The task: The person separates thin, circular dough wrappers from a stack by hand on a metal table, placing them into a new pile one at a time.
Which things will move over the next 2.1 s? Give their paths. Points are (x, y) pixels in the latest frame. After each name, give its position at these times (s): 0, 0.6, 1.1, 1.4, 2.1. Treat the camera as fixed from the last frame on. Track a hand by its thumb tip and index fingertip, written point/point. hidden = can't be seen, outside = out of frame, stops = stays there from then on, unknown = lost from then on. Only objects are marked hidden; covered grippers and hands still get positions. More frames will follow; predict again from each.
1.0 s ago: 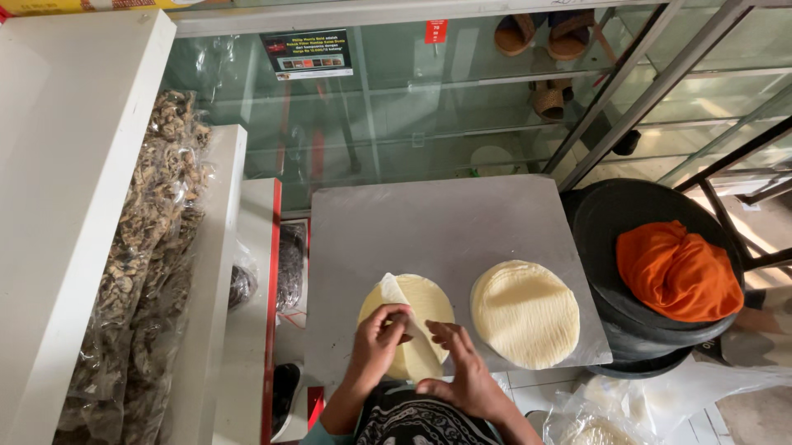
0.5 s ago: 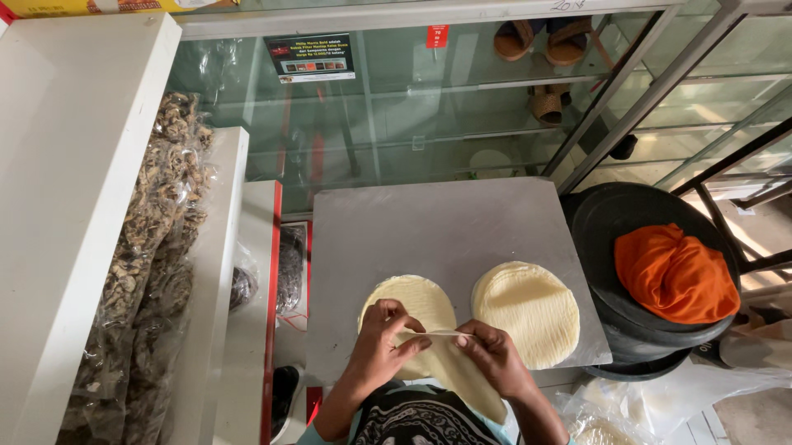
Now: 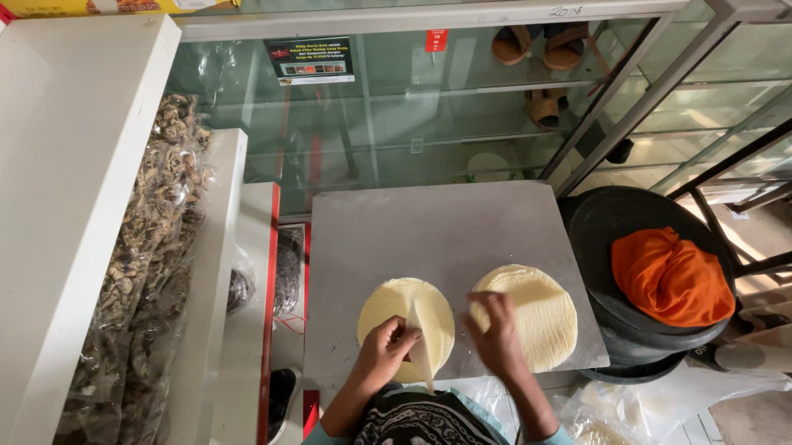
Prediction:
left hand: (416, 332)/(414, 337) (429, 348)/(429, 349) (427, 347)/(428, 347) (429, 349)/(428, 349) (436, 350)/(433, 349)
right hand: (460, 313)/(465, 299) (440, 348)/(438, 341) (443, 349)/(438, 342) (443, 350)/(437, 343) (440, 359)/(439, 340)

